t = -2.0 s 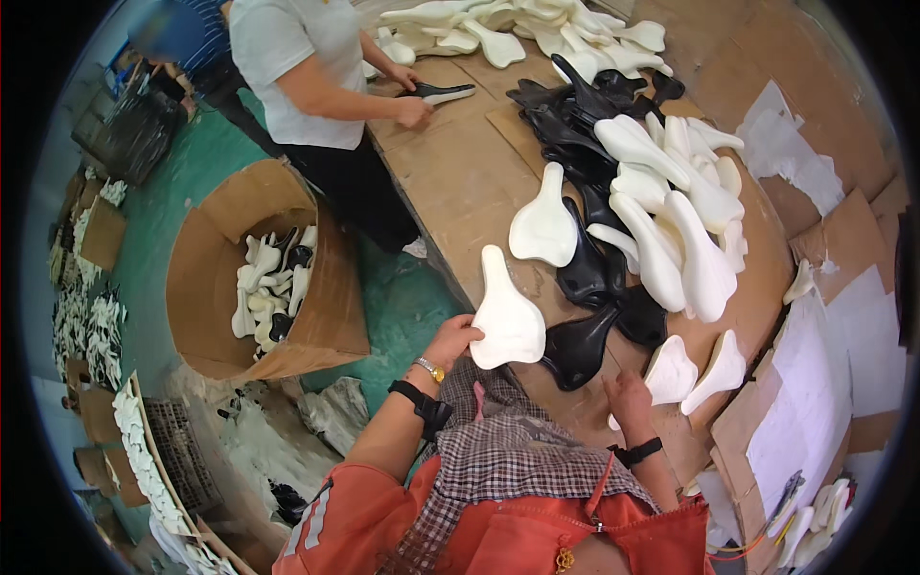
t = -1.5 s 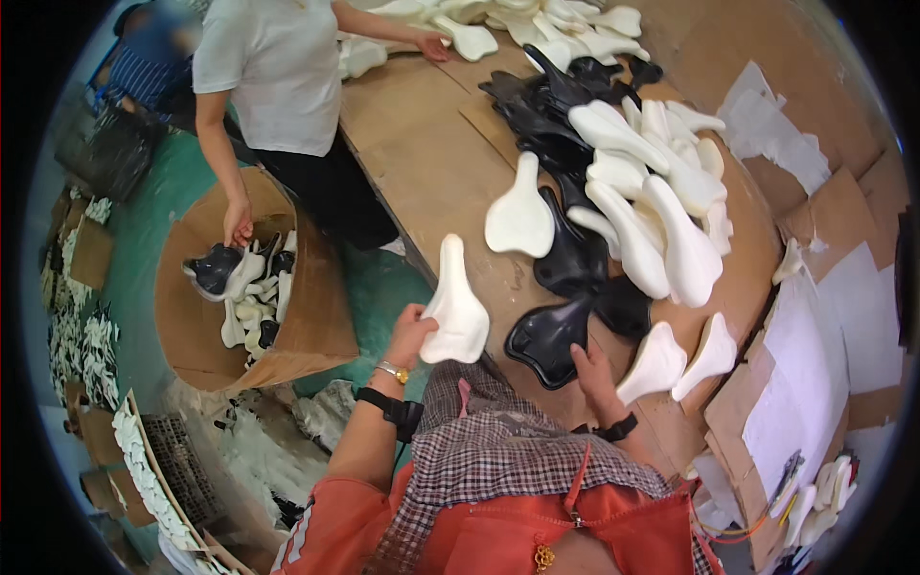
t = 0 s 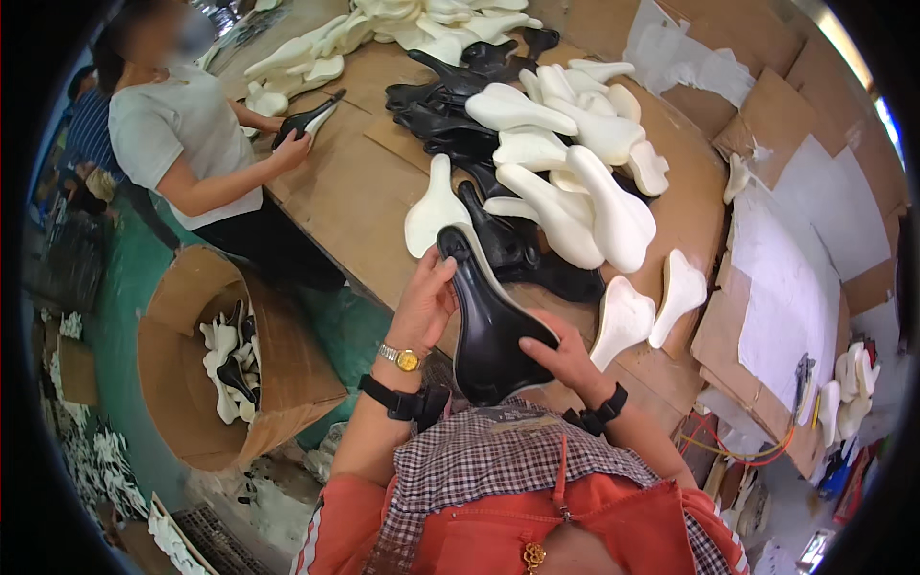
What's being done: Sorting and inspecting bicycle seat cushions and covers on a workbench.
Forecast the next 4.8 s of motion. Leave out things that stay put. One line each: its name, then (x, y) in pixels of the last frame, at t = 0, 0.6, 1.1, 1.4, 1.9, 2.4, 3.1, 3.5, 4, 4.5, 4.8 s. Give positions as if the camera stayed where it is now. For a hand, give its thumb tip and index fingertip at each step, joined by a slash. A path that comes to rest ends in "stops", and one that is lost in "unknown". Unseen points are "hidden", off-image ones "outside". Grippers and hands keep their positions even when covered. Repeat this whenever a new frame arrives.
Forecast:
white foam saddle cushion: (486, 273) (504, 308) (487, 338) hidden hidden hidden hidden hidden hidden hidden hidden
black plastic saddle shell: (493, 331) (465, 333) (463, 348) (461, 335) (488, 361) stops
white foam saddle cushion: (436, 213) (436, 213) (436, 213) (436, 213) (453, 220) (447, 261) hidden hidden hidden (526, 307) (517, 304)
black plastic saddle shell: (502, 240) (502, 240) (502, 240) (501, 241) (539, 323) (570, 278) (513, 264) (512, 276) (518, 287) (499, 335) (496, 331)
left hand: (452, 259)/(464, 243) (459, 247)/(454, 232) (451, 285)/(449, 272) (448, 282)/(448, 269) (433, 236)/(420, 227) (410, 282)/(420, 266) (457, 255)/(488, 253) (450, 266)/(479, 259) (468, 271)/(489, 261) (472, 243)/(473, 226) (461, 238)/(470, 229)
right hand: (524, 343)/(519, 316) (527, 354)/(521, 322) (515, 261)/(508, 268) (520, 260)/(521, 267) (564, 328)/(575, 304) (605, 285)/(606, 261) (554, 265)/(552, 242) (553, 280)/(555, 258) (542, 288)/(542, 276) (535, 343)/(534, 318) (534, 344)/(531, 316)

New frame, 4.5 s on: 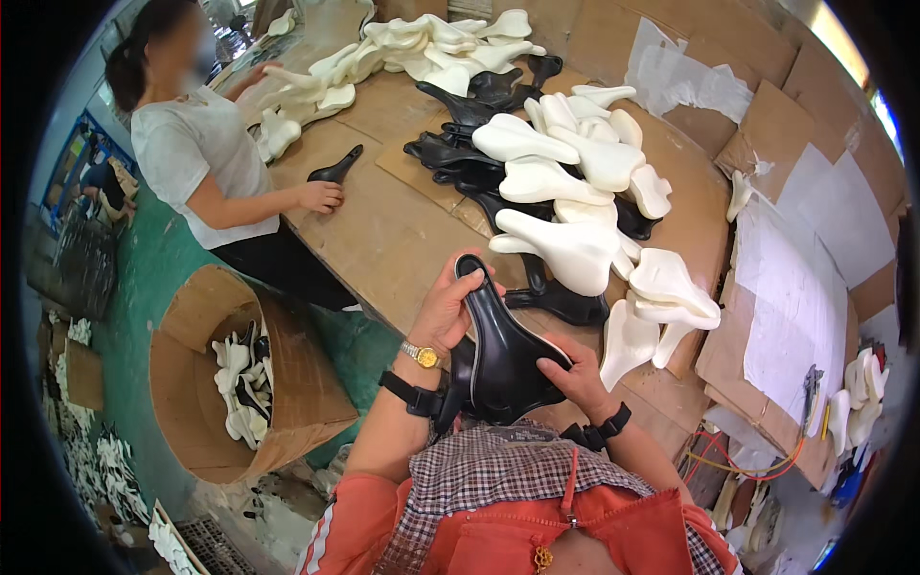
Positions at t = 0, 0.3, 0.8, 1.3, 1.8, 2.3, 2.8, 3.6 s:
white foam saddle cushion: (526, 329) (517, 327) (514, 330) (506, 330) (508, 327) hidden hidden hidden
black plastic saddle shell: (505, 356) (498, 348) (486, 348) (470, 352) (471, 350) (486, 365) (501, 377) (501, 377)
white foam saddle cushion: (569, 250) (569, 250) (569, 250) (569, 250) (569, 250) (571, 250) (505, 322) (514, 285)
black plastic saddle shell: (566, 303) (566, 303) (566, 303) (566, 303) (566, 303) (566, 303) (571, 292) (602, 334)
left hand: (479, 270)/(480, 253) (469, 265)/(478, 256) (441, 243)/(474, 261) (423, 244)/(464, 260) (424, 244)/(468, 251) (450, 308)/(448, 293) (455, 300)/(445, 301) (502, 306)/(498, 307)
right hand: (539, 364)/(538, 340) (538, 365)/(536, 338) (541, 371)/(538, 342) (539, 371)/(536, 340) (541, 364)/(538, 336) (590, 279)/(596, 270) (556, 333)/(562, 306) (619, 360)/(612, 345)

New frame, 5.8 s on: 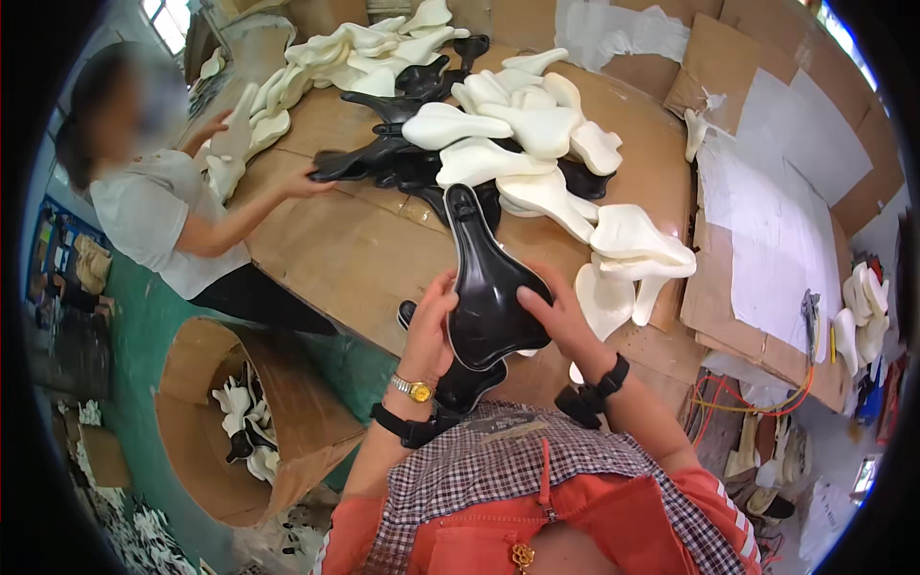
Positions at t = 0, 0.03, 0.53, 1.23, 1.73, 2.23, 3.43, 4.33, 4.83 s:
white foam saddle cushion: (448, 319) (452, 328) (447, 363) (499, 367) hidden hidden hidden hidden hidden
black plastic saddle shell: (490, 295) (492, 299) (492, 349) (450, 369) (461, 376) stops
white foam saddle cushion: (513, 309) (513, 309) (513, 309) (519, 319) (513, 300) (362, 290) (385, 316) (418, 295) hidden
black plastic saddle shell: (459, 209) (459, 209) (459, 209) (459, 209) (459, 209) (459, 209) (533, 361) (460, 340) (441, 300)
left hand: (454, 292)/(466, 270) (455, 294)/(466, 270) (453, 259)/(453, 239) (412, 313)/(391, 299) (476, 308)/(480, 292) (341, 314)/(350, 297) (367, 328)/(377, 312) (415, 328)/(437, 314) (393, 298)/(430, 292)
right hand: (520, 292)/(521, 270) (520, 295)/(518, 274) (522, 350)/(514, 323) (550, 310)/(554, 299) (584, 297)/(577, 300) (506, 270)/(502, 235) (548, 347)/(551, 330) (492, 307)/(486, 290) (486, 294)/(473, 284)

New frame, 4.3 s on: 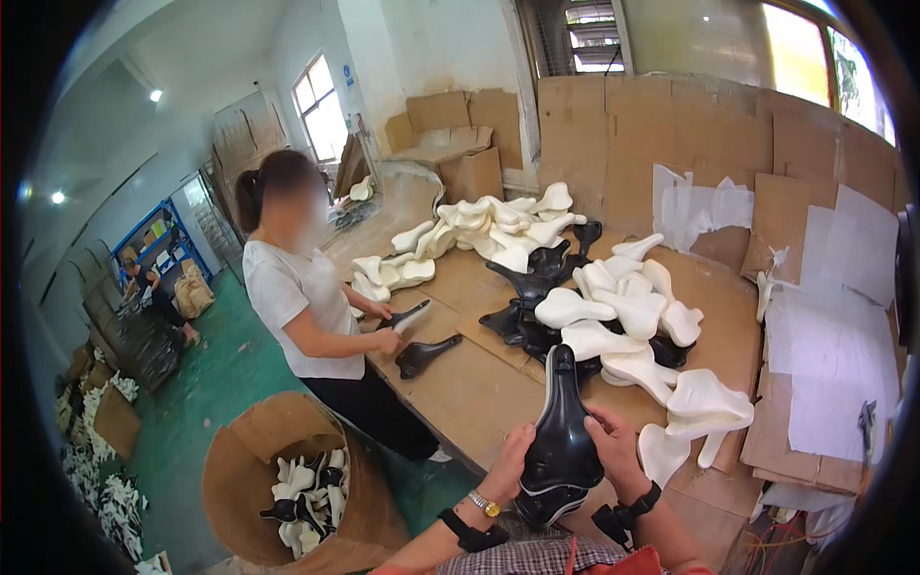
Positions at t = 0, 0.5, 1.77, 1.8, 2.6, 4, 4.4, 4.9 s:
black plastic saddle shell: (548, 503) (548, 503) hidden hidden hidden (531, 462) (528, 467) (324, 439)
white foam saddle cushion: (548, 391) hidden (544, 442) (544, 442) (549, 444) hidden hidden (310, 444)
black plastic saddle shell: (562, 437) (554, 408) (528, 465) (528, 465) (524, 462) (573, 461) (557, 461) (294, 440)
left hand: (530, 427)/(546, 424) (519, 406)/(544, 408) (467, 393)/(492, 395) (467, 392)/(492, 394) (494, 397)/(490, 392) (526, 474)/(528, 478) (527, 480)/(527, 472) (346, 474)/(358, 462)
right hand: (586, 423)/(584, 411) (584, 411)/(576, 405) (564, 462)/(558, 448) (565, 462)/(558, 448) (567, 464)/(559, 449) (600, 464)/(597, 454) (591, 466)/(588, 452) (527, 482)/(523, 457)

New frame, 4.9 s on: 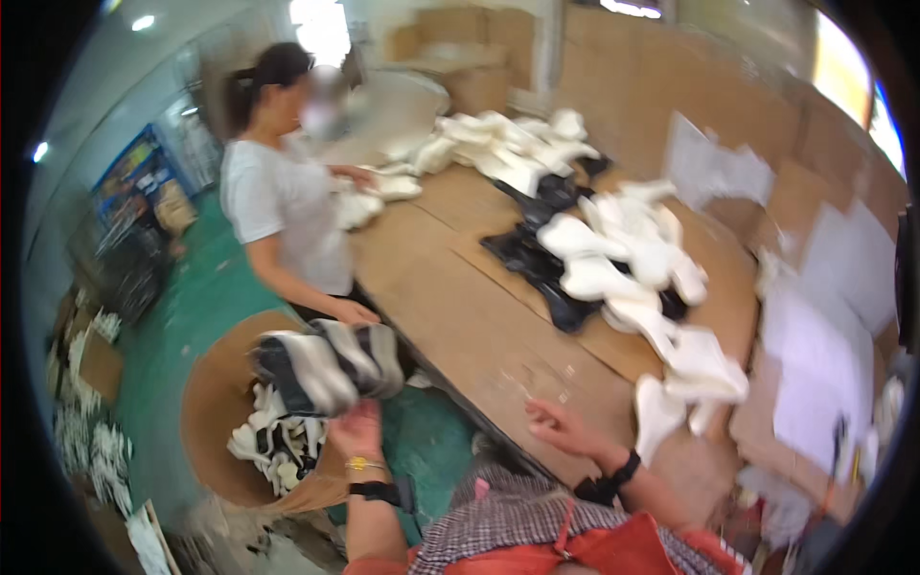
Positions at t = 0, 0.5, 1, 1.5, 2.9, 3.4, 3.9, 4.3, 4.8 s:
white foam saddle cushion: (657, 413) (662, 413) (529, 443) (471, 386) (498, 415) (545, 398) (514, 409) (531, 353) (538, 334)
black plastic saddle shell: (569, 308) (569, 308) (569, 308) (582, 321) (572, 432) (571, 364) (555, 355) (563, 362) (547, 360)
left hand: (331, 410)/(346, 396) (454, 379)/(457, 379) (522, 401)/(523, 389) (448, 408)/(446, 385) (491, 409)/(493, 412) (536, 374)/(550, 371) (510, 341)/(549, 344) (513, 354)/(553, 355) (521, 344)/(554, 346)
right hand: (532, 434)/(529, 404) (643, 442)/(672, 421) (575, 392)/(575, 365) (594, 343)/(593, 345) (589, 433)/(594, 416) (607, 363)/(604, 352) (599, 351)/(595, 338) (613, 371)/(609, 358) (602, 370)/(607, 353)

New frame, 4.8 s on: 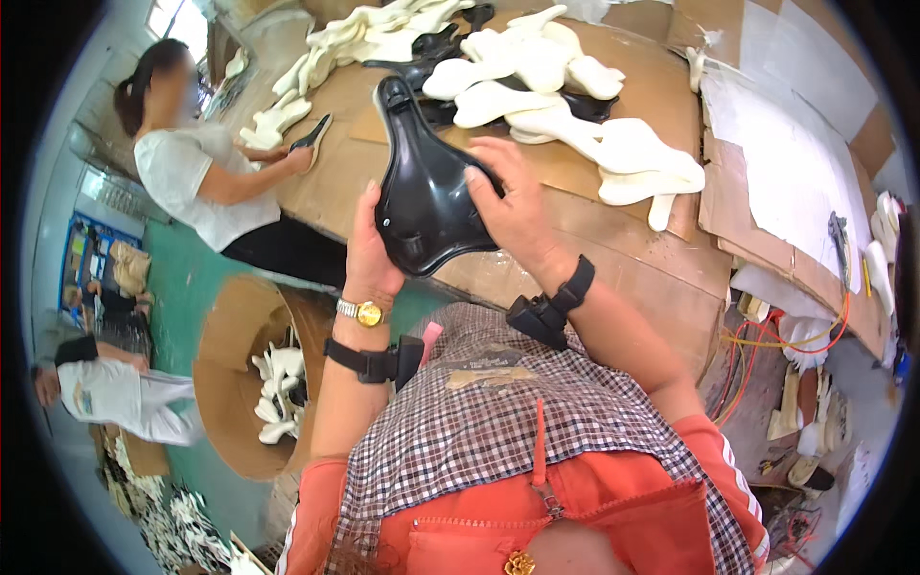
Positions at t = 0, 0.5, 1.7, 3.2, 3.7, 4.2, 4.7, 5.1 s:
white foam saddle cushion: (388, 165) (513, 167) (455, 222) hidden hidden hidden hidden hidden
black plastic saddle shell: (431, 194) (484, 210) (459, 267) stops
white foam saddle cushion: (496, 103) (496, 103) (496, 103) (364, 162) (405, 159) (420, 158) (459, 88) (422, 133)
black plastic saddle shell: hidden hidden hidden (518, 255) (546, 241) (536, 205) (472, 146) (454, 152)
left hand: (373, 182)/(415, 172) (444, 162)/(462, 149) (438, 174)/(438, 170) (352, 176)/(361, 171) (382, 157)/(399, 158) (389, 143)/(416, 148) (437, 127)/(470, 137) (425, 144)/(453, 142)
right hand: (472, 172)/(471, 153) (522, 209)/(521, 191) (503, 149)/(510, 160) (528, 248)/(539, 239) (562, 246)/(571, 224) (557, 196)/(564, 189) (500, 137)/(506, 124) (483, 148)/(498, 138)

